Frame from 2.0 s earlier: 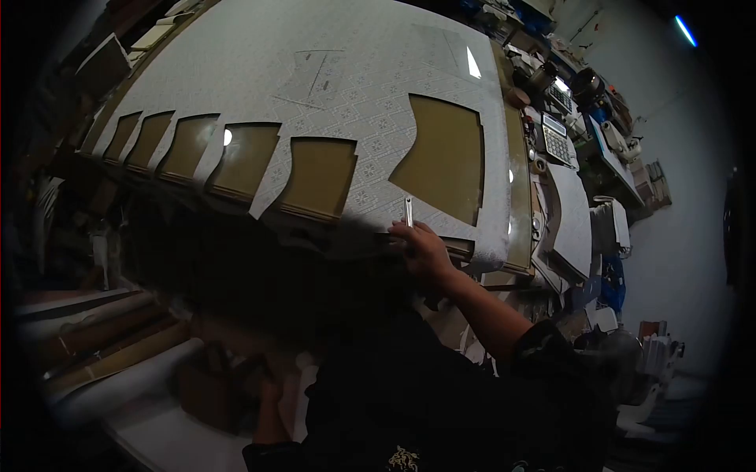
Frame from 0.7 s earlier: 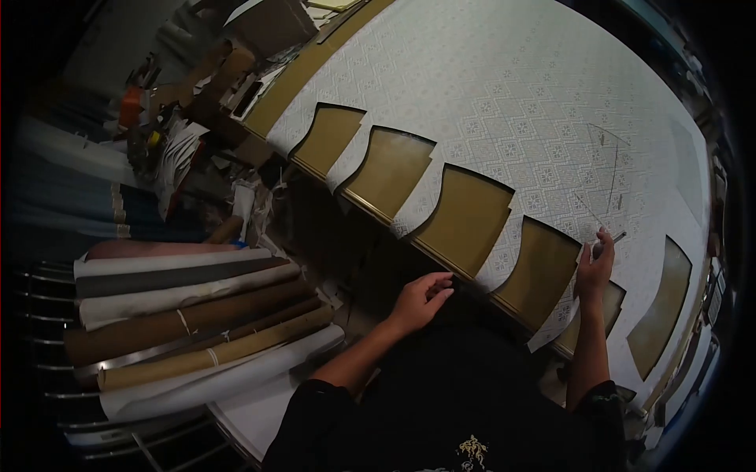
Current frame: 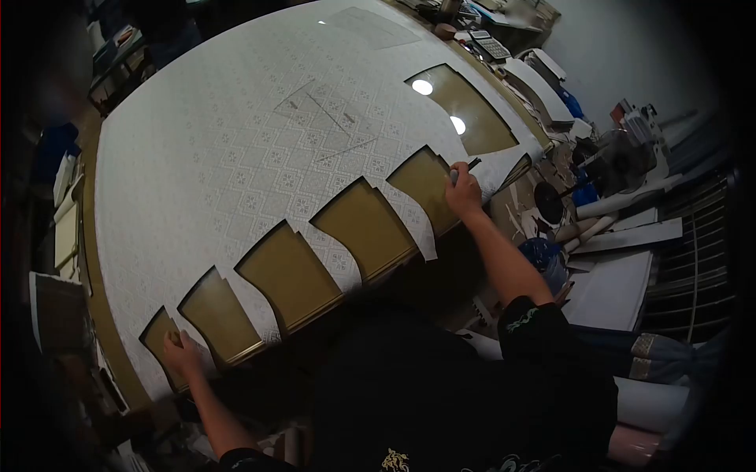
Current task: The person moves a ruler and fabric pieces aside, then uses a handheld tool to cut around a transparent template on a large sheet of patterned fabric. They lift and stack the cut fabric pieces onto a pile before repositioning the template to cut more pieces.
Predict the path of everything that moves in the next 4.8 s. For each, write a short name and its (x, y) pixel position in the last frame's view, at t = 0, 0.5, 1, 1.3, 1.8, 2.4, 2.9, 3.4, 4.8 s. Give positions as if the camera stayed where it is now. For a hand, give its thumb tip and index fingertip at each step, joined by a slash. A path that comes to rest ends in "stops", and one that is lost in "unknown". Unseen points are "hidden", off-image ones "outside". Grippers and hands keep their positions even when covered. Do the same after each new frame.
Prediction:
gray utility knife: (464, 170) (475, 133) (478, 129) (476, 126) (479, 130) (475, 164) (478, 166) hidden (462, 128)
large white patterned fabric sheet: (278, 147) (281, 126) (240, 149) (231, 156) (234, 161) (282, 165) (281, 156) (248, 194) (272, 157)
left hand: (179, 332)/(163, 332) (182, 329)/(176, 337) (170, 326)/(178, 342) (168, 330)/(175, 345) (179, 343)/(186, 358) (187, 357)/(198, 369) (190, 359)/(199, 362) (174, 337)/(185, 356) (178, 349)/(191, 362)
right hand: (446, 176)/(453, 166) (458, 136)/(464, 130) (458, 132)/(463, 126) (458, 129)/(463, 125) (462, 133)/(466, 129) (463, 165)/(468, 162) (465, 166)/(472, 163) (462, 146)/(471, 139) (447, 138)/(449, 130)

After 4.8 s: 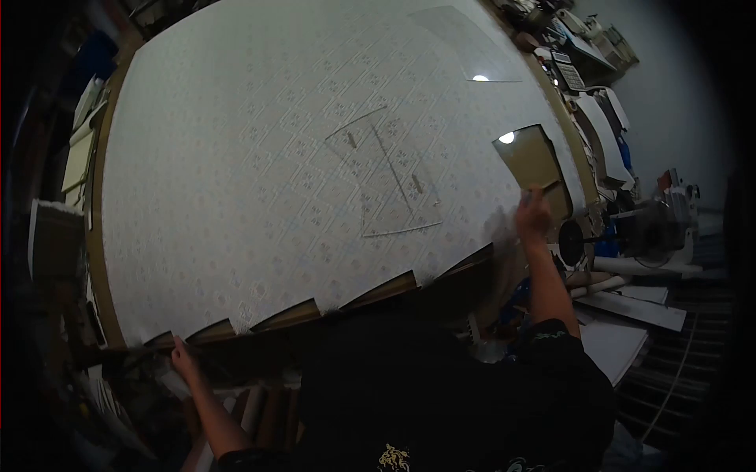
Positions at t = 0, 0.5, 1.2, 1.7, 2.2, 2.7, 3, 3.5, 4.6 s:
gray utility knife: (540, 191) (392, 171) (271, 254) (211, 248) (218, 267) (181, 301) (157, 302) (168, 318) (171, 319)
transparent template with center line: (384, 173) (352, 175) (252, 249) (197, 257) (199, 261) (178, 279) (148, 292) stops
left hand: (173, 335)/(185, 347) (214, 354)/(202, 349) (182, 367)/(180, 359) (149, 319)/(134, 303) (135, 304)/(122, 286) (130, 311)/(116, 295) (135, 313)/(118, 293) (139, 307)/(127, 279) (143, 313)/(130, 280)
right hand: (519, 194)/(526, 187) (361, 204)/(375, 176) (244, 281)/(258, 255) (198, 284)/(199, 260) (201, 289)/(205, 270) (176, 305)/(171, 289) (156, 316)/(149, 298) (170, 341)/(161, 324) (173, 341)/(165, 326)

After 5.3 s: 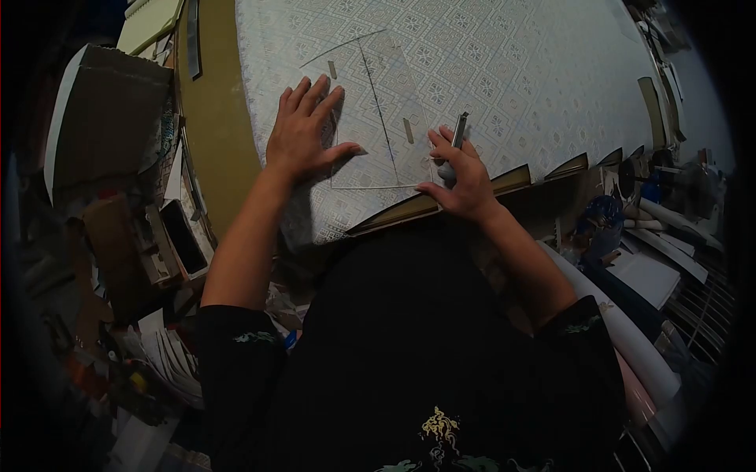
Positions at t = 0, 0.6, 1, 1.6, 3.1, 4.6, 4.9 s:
left hand: (357, 147)/(339, 89) (357, 145)/(337, 89) (358, 144)/(336, 88) (358, 146)/(338, 88) (359, 146)/(340, 88) (365, 127)/(345, 93) (387, 163)/(367, 81)
right hand: (422, 187)/(434, 153) (423, 186)/(434, 153) (422, 185)/(433, 153) (423, 185)/(433, 154) (421, 187)/(428, 162) (421, 188)/(427, 165) (419, 189)/(424, 167)

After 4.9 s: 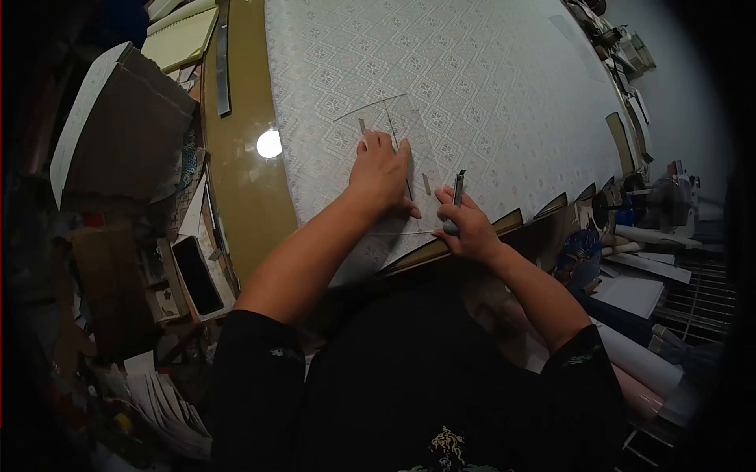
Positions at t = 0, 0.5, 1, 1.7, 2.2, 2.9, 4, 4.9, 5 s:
gray utility knife: (456, 199) (459, 199) (483, 224) (476, 226) (470, 228) (404, 290) (464, 244) (478, 204) (479, 202)
right hand: (437, 234)/(443, 214) (437, 230)/(445, 214) (475, 249)/(473, 231) (469, 234)/(468, 225) (469, 233)/(466, 226) (420, 298)/(406, 295) (457, 237)/(464, 235) (472, 213)/(469, 204) (474, 211)/(470, 202)

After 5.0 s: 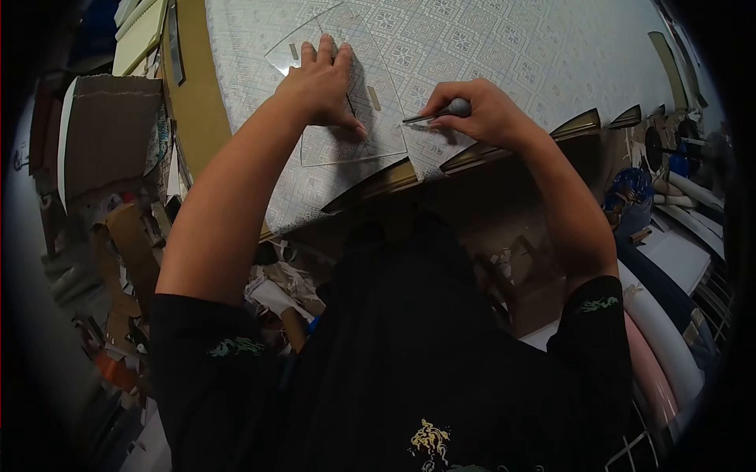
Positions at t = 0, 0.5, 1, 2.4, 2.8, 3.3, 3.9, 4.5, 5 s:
gray utility knife: (439, 113) (434, 115) (445, 128) (375, 19) outside (383, 4) (361, 6) outside (295, 8)
left hand: (355, 133)/(341, 44) (352, 133)/(341, 46) (354, 134)/(342, 45) (356, 116)/(341, 45) (350, 123)/(336, 47) unknown
right hand: (433, 126)/(426, 114) (431, 125)/(423, 116) (431, 136)/(432, 127) (368, 18)/(375, 13) (373, 2)/outside (375, 10)/(374, 4) (353, 5)/(361, 0) outside (302, 15)/(292, 10)

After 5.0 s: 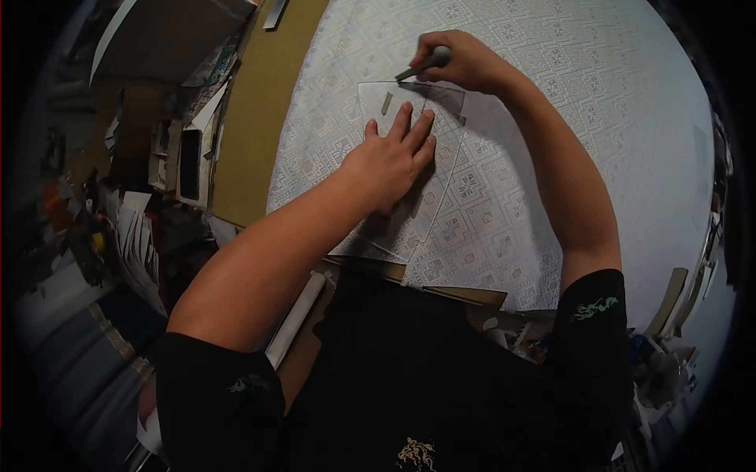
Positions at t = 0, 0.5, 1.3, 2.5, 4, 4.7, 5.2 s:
gray utility knife: (423, 65) (381, 70) (340, 61) (321, 127) (510, 294) (545, 264) (543, 270)
transparent template with center line: (402, 165) (402, 165) (402, 165) (402, 165) (424, 172) (510, 207) (512, 207)
cut white patterned fabric piece: hidden hidden hidden hidden (398, 196) (398, 196) (374, 186)
left hand: (383, 202)/(426, 134) (406, 172)/(427, 134) (414, 170)/(423, 146) (428, 162)/(434, 131) (413, 228)/(419, 163) (396, 189)/(365, 152) (394, 165)/(362, 150)
right hand: (423, 77)/(419, 66) (379, 79)/(374, 71) (351, 86)/(339, 85) (321, 140)/(304, 130) (490, 293)/(497, 281) (504, 281)/(528, 267) (510, 278)/(528, 266)

